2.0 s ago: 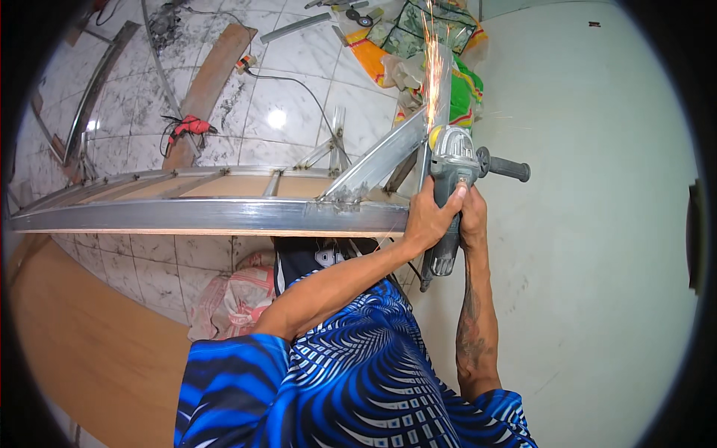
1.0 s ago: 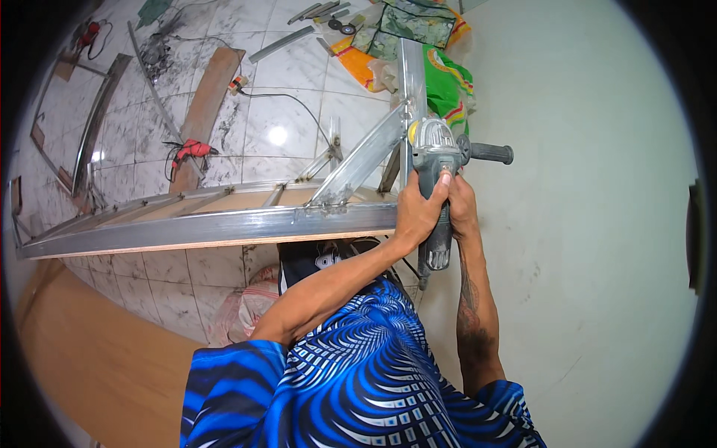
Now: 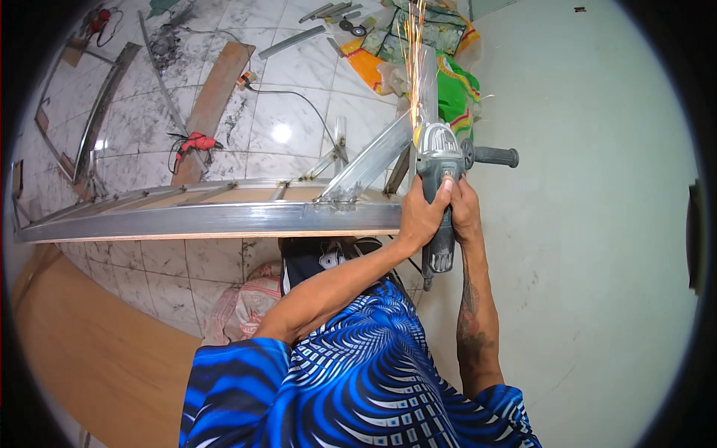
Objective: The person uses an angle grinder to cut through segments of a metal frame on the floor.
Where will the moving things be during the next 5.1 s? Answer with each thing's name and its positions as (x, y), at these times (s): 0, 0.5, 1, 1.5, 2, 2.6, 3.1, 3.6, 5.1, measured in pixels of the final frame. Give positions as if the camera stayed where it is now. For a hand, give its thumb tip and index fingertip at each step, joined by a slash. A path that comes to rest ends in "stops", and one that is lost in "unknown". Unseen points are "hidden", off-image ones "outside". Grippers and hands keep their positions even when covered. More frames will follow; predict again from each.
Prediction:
grey angle grinder with yellow disc: (440, 178) (449, 172) (446, 162) (446, 161) (448, 161) (446, 173) (444, 174) (444, 175) (463, 113)
left hand: (447, 180)/(435, 176) (455, 174)/(438, 173) (457, 162)/(438, 166) (457, 158)/(437, 165) (458, 162)/(437, 170) (461, 169)/(437, 176) (459, 168)/(429, 178) (461, 170)/(429, 174) (488, 116)/(466, 108)
right hand: (447, 180)/(439, 176) (456, 173)/(446, 176) (456, 160)/(445, 166) (456, 158)/(445, 165) (458, 163)/(447, 169) (462, 166)/(446, 172) (463, 165)/(443, 171) (466, 164)/(443, 169) (466, 115)/(455, 102)

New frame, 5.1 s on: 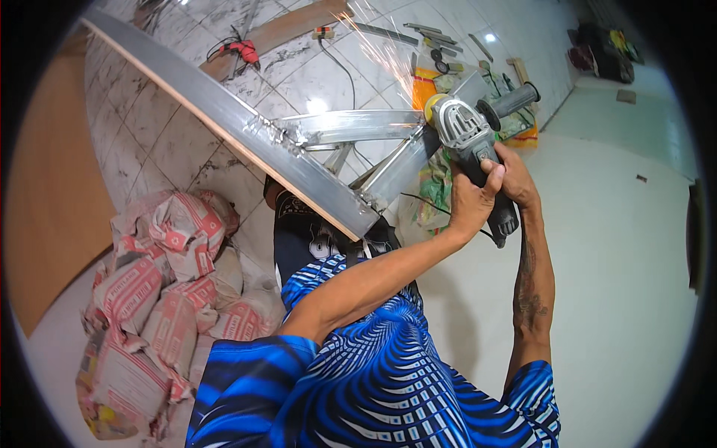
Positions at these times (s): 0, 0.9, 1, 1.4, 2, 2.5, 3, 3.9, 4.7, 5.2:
grey angle grinder with yellow disc: (477, 157) (478, 150) (475, 148) (482, 162) (476, 155) (473, 155) (471, 151) (473, 188) (500, 259) (491, 296)
left hand: (501, 168)/(483, 155) (501, 165)/(478, 146) (499, 164)/(478, 146) (504, 175)/(478, 160) (500, 170)/(471, 151) (498, 172)/(468, 155) (494, 157)/(470, 151) (487, 196)/(464, 183) (492, 309)/(494, 248) (475, 355)/(482, 306)
right hand: (479, 161)/(476, 148) (479, 155)/(482, 143) (479, 156)/(481, 145) (487, 166)/(483, 164) (483, 157)/(481, 155) (481, 158)/(478, 155) (478, 149)/(472, 153) (496, 182)/(469, 183) (488, 283)/(480, 265) (433, 312)/(439, 297)

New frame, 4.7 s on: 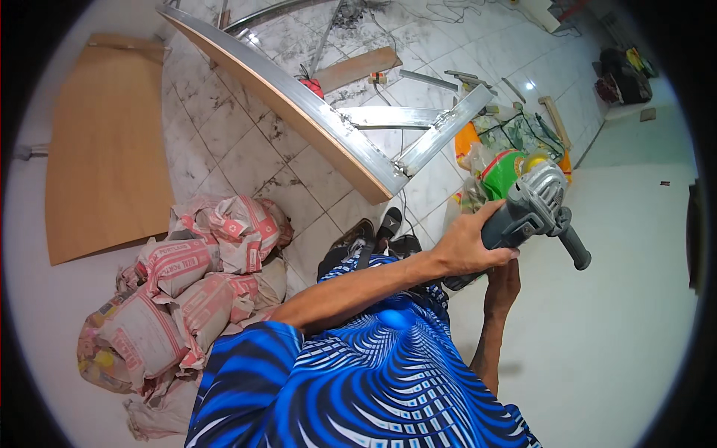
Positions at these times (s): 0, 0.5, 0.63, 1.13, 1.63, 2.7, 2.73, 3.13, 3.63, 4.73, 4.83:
grey angle grinder with yellow disc: (515, 222) (514, 263) (516, 270) (528, 261) (581, 230) (560, 203) (560, 201) (528, 185) (444, 193) (409, 213) (408, 211)
left hand: (510, 256)/(504, 203) (499, 309)/(500, 253) (503, 318)/(504, 263) (520, 313)/(518, 257) (425, 186)/(412, 161) (335, 139)/(341, 120) (335, 140)/(342, 120) (331, 140)/(339, 120) (338, 138)/(352, 121) (353, 159)/(364, 141) (366, 186)/(372, 170)
right hand: (511, 256)/(504, 244) (463, 300)/(470, 288) (462, 312)/(467, 289) (475, 314)/(486, 279) (549, 277)/(544, 250) (533, 256)/(527, 238) (532, 255)/(526, 237) (506, 254)/(498, 236) (407, 251)/(417, 240) (367, 258)/(380, 250) (365, 256)/(377, 249)

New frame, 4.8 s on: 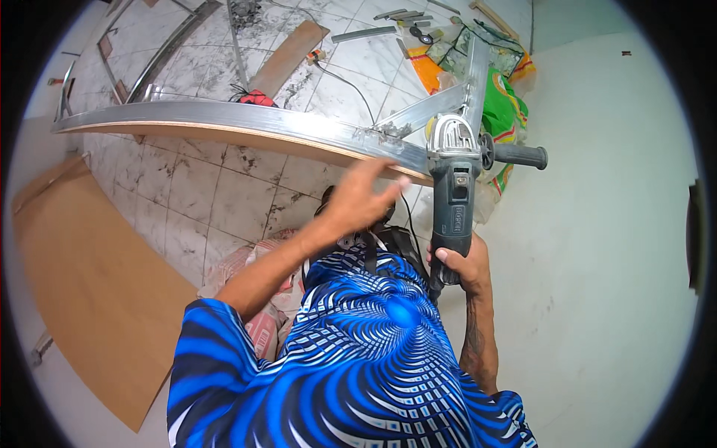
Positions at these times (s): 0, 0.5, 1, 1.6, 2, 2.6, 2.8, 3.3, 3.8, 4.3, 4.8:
grey angle grinder with yellow disc: (454, 187) (460, 183) (474, 175) (460, 176) (455, 169) (450, 171) (451, 171) (447, 169) stops
left hand: (403, 182)/(395, 161) (475, 209)/(458, 176) (486, 217)/(452, 158) (468, 243)/(440, 198) (473, 247)/(456, 209) (469, 245)/(454, 204) stops
right hand: (440, 252)/(440, 236) (493, 206)/(461, 205) (504, 183)/(475, 170) (477, 177)/(451, 172) (475, 163)/(445, 174) (468, 161)/(441, 176) unknown

